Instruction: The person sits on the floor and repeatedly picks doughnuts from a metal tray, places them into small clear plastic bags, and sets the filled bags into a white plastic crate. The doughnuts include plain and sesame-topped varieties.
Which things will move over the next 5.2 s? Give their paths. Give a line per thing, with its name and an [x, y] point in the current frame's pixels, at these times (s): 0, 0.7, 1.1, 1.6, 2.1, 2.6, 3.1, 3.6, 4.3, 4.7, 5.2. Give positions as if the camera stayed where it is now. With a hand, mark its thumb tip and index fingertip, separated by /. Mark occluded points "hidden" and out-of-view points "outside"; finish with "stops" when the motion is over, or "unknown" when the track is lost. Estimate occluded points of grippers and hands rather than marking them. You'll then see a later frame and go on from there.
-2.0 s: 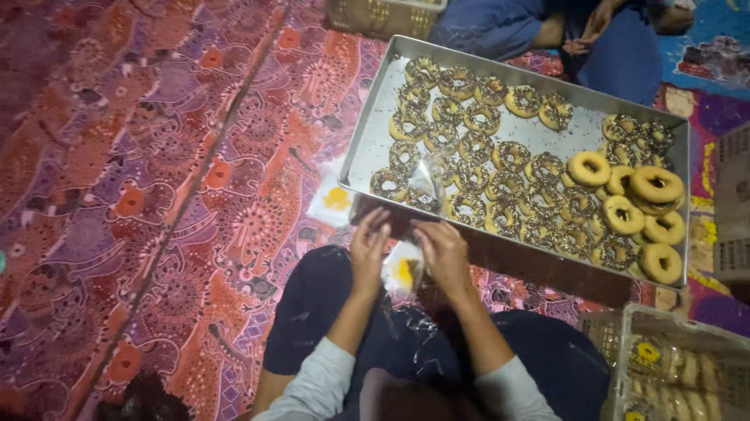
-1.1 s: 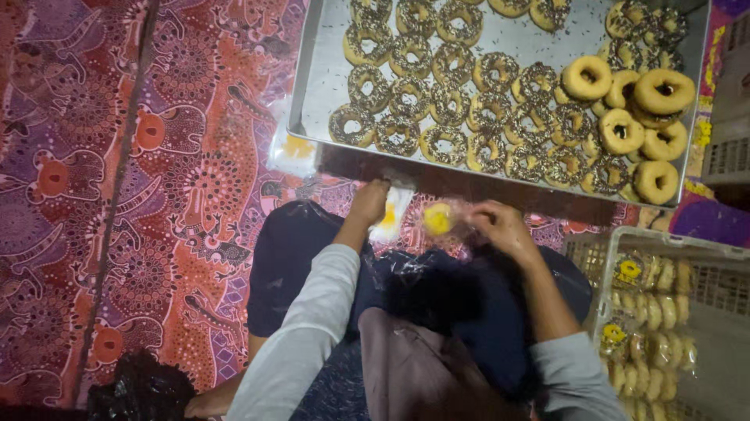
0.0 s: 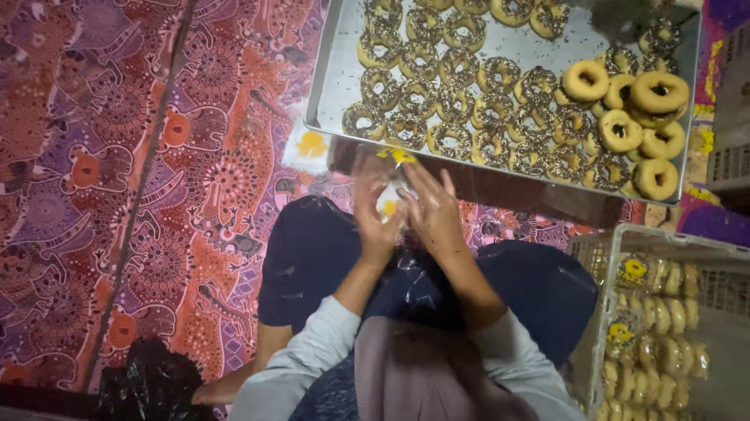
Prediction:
sprinkled chocolate doughnut: [379, 88] [376, 79] [379, 137] [385, 173] [377, 161] [341, 251] [326, 266] [335, 273] [333, 256] [447, 213] [451, 215]
clear bag with yellow logo: [396, 164] [306, 135] [305, 140] [331, 152] [374, 156] [338, 248] [323, 264] [333, 275] [333, 256] [448, 212] [453, 215]
left hand: [397, 197]/[384, 178] [291, 134]/[305, 129] [285, 144]/[304, 130] [299, 153]/[325, 137] [384, 179]/[377, 156] [330, 245]/[333, 240] [321, 248]/[323, 241] [306, 255]/[309, 245] [313, 257]/[315, 268] [428, 214]/[422, 216] [458, 219]/[443, 202]
right hand: [401, 196]/[402, 166] [378, 96]/[388, 65] [392, 142]/[399, 120] [381, 190]/[398, 147] [383, 188]/[394, 146] [349, 239]/[346, 228] [319, 244]/[308, 230] [346, 261]/[338, 249] [361, 260]/[358, 260] [449, 209]/[448, 206] [487, 219]/[473, 220]

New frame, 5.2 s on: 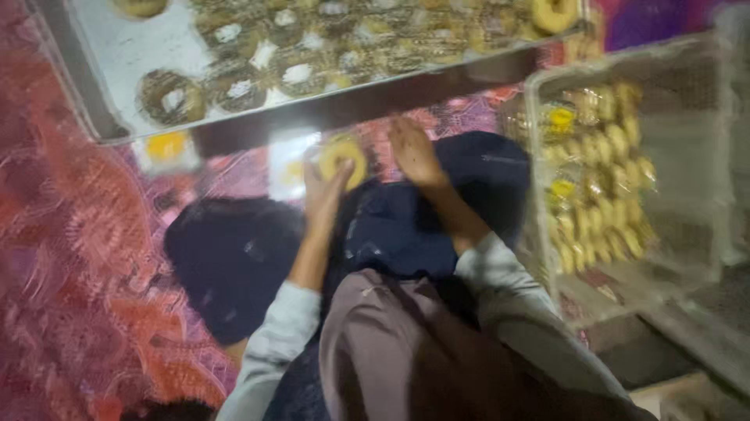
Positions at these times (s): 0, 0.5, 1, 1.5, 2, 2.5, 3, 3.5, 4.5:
sprinkled chocolate doughnut: [342, 164] [582, 241] [565, 202] [558, 217] [558, 217] [558, 217] hidden hidden hidden
clear bag with yellow logo: [342, 164] [584, 237] [565, 202] [558, 217] [558, 217] [558, 217] hidden hidden hidden
bagged doughnut: [348, 171] [574, 249] [554, 204] hidden hidden hidden hidden hidden hidden
sprinkled chocolate doughnut: [171, 97] [171, 97] [171, 97] [171, 97] [171, 97] [171, 97] [171, 97] [165, 186] [190, 312]
clear bag with yellow logo: hidden hidden hidden [283, 167] [264, 183] [203, 204] [88, 190] [95, 182] [167, 328]
left hand: [352, 164]/[331, 147] [385, 179]/[379, 153] [278, 155]/[271, 147] [280, 152]/[279, 148] [258, 171]/[233, 152] [258, 202]/[246, 199] [97, 179]/[90, 176] [88, 179]/[99, 158] [169, 283]/[184, 272]
right hand: [393, 139]/[381, 143] [589, 241]/[591, 223] [561, 180]/[577, 172] [411, 214]/[404, 174] [292, 167]/[289, 150] [251, 191]/[230, 172] [191, 108]/[159, 68] [198, 192]/[163, 144] [189, 285]/[184, 279]

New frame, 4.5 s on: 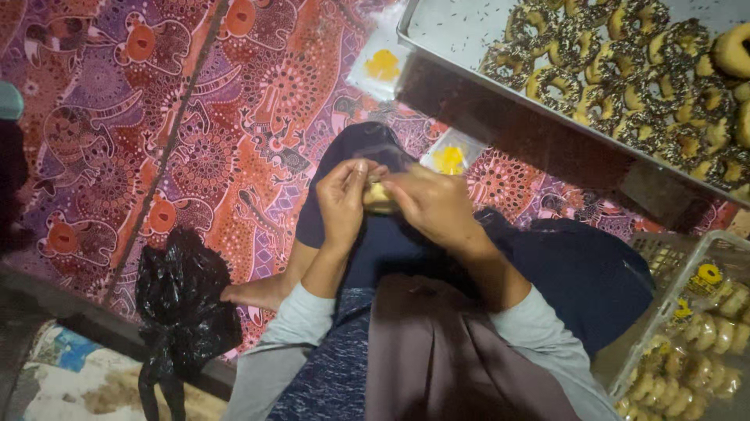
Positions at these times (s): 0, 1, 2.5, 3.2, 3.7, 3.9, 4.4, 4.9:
sprinkled chocolate doughnut: [379, 194] [382, 195] [514, 176] stops
clear bag with yellow logo: [379, 191] [381, 199] [514, 176] stops
sprinkled chocolate doughnut: outside outside outside outside [476, 19] [454, 17] [434, 128] [393, 159]
clear bag with yellow logo: hidden hidden [471, 132] outside outside outside [434, 124] [392, 150]
left hand: [365, 164]/[375, 164] [351, 163]/[358, 159] [456, 124]/[456, 98] outside outside outside [430, 128]/[436, 114] [382, 135]/[391, 133]
right hand: [398, 174]/[396, 168] [395, 179]/[385, 167] [481, 141]/[485, 127] outside [467, 44]/outside [452, 45]/outside [448, 127]/[448, 106] [399, 151]/[397, 133]

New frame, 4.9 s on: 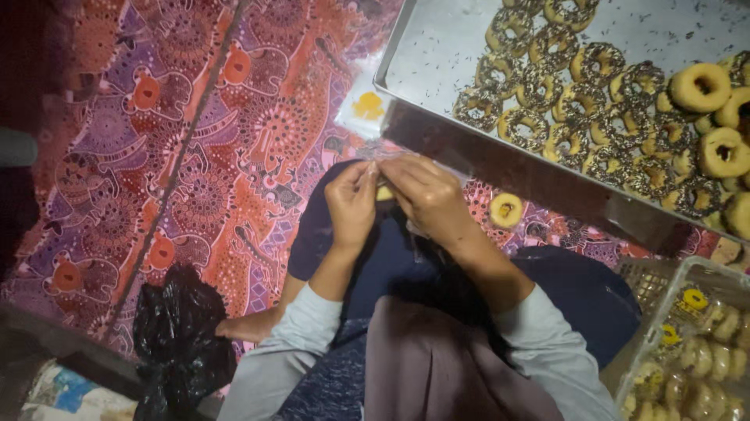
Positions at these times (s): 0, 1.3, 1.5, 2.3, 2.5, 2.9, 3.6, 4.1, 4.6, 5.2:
sprinkled chocolate doughnut: [505, 210] [505, 210] [505, 210] [505, 210] [508, 208] [515, 203] [685, 397] [675, 403] stops
clear bag with yellow logo: [505, 210] [505, 210] [505, 210] [505, 210] [508, 208] [514, 203] [679, 395] [670, 401] stops
sprinkled chocolate doughnut: [384, 189] [382, 208] [380, 212] [485, 193] [500, 203] [501, 194] [603, 367] [631, 359] [635, 355] [663, 369]
clear bag with yellow logo: [383, 181] [382, 209] [380, 212] [485, 193] [500, 203] [501, 194] [602, 366] [633, 355] [635, 353] [664, 366]
clear bag with yellow logo: hidden hidden hidden hidden hidden hidden hidden hidden [435, 176] [485, 182]
left hand: [374, 167]/[382, 165] [362, 181]/[358, 170] [362, 207]/[365, 204] [438, 186]/[435, 185] [496, 179]/[486, 185] [504, 191]/[502, 187] [586, 379]/[620, 386] [447, 224]/[448, 210] [439, 163]/[436, 159] [481, 185]/[488, 165]
right hand: [389, 182]/[386, 165] [392, 195]/[382, 180] [401, 202]/[388, 198] [495, 197]/[488, 197] [514, 199]/[515, 200] [534, 193]/[529, 183] [644, 363]/[614, 341] [644, 376]/[641, 375] [635, 351]/[647, 356] [501, 176]/[506, 163]

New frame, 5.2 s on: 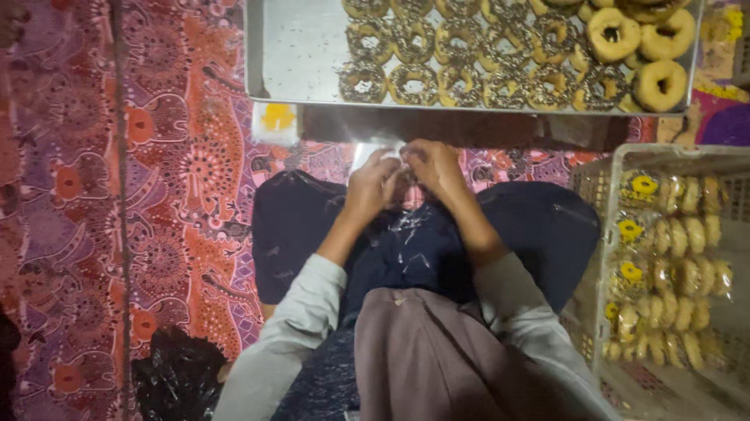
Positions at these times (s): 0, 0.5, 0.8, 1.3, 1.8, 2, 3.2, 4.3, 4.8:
sprinkled chocolate doughnut: [412, 41] [412, 41] [412, 41] [413, 47] [346, 109] [355, 101] [292, 249] [304, 251] [284, 236]
clear bag with yellow logo: [396, 170] [377, 131] [373, 126] [285, 81] [305, 90] [317, 86] [257, 256] [292, 254] [272, 238]
left hand: [394, 174]/[390, 154] [394, 172]/[395, 165] [379, 183]/[368, 151] [279, 89]/[306, 89] [301, 95]/[326, 67] [348, 106]/[363, 86] [294, 221]/[297, 215] [296, 236]/[302, 231] [276, 232]/[281, 231]
right hand: [408, 158]/[409, 144] [404, 165]/[400, 134] [397, 157]/[393, 125] [397, 74]/[432, 54] [356, 135]/[363, 94] [355, 117]/[366, 73] [298, 227]/[288, 215] [329, 224]/[328, 225] [315, 207]/[319, 209]

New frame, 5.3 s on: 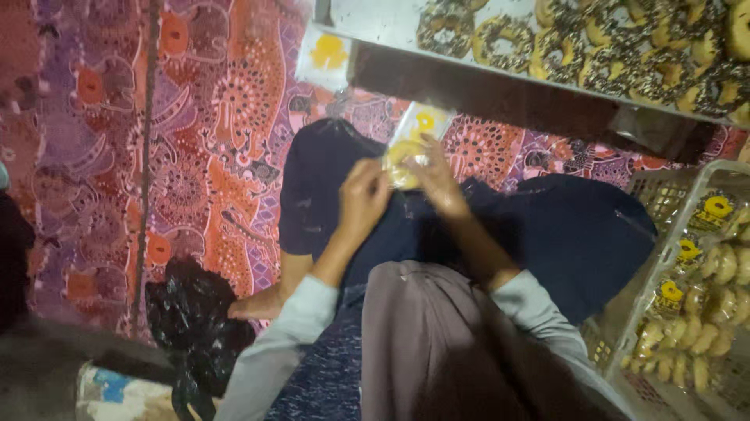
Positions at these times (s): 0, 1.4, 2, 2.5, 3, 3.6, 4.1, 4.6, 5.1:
sprinkled chocolate doughnut: [405, 163] [513, 137] [513, 137] [513, 137] [513, 137] hidden hidden hidden hidden
clear bag with yellow logo: [405, 163] [513, 137] [513, 137] [513, 137] [513, 137] hidden hidden hidden hidden
clear bag with yellow logo: hidden [429, 127] [426, 135] [498, 132] [470, 147] [451, 143] [453, 154] [459, 169] [464, 149]
left hand: [380, 172]/[378, 170] [431, 119]/[424, 104] [393, 115]/[391, 105] [419, 121]/[426, 110] [423, 127]/[427, 120] [443, 116]/[441, 108] [438, 122]/[436, 111] [454, 117]/[465, 107] [452, 129]/[460, 118]
right hand: [417, 163]/[417, 153] [438, 129]/[441, 125] [445, 131]/[445, 127] [497, 121]/[500, 117] [475, 123]/[472, 117] [469, 116]/[469, 103] [467, 131]/[466, 124] [486, 114]/[494, 84] [482, 130]/[477, 116]

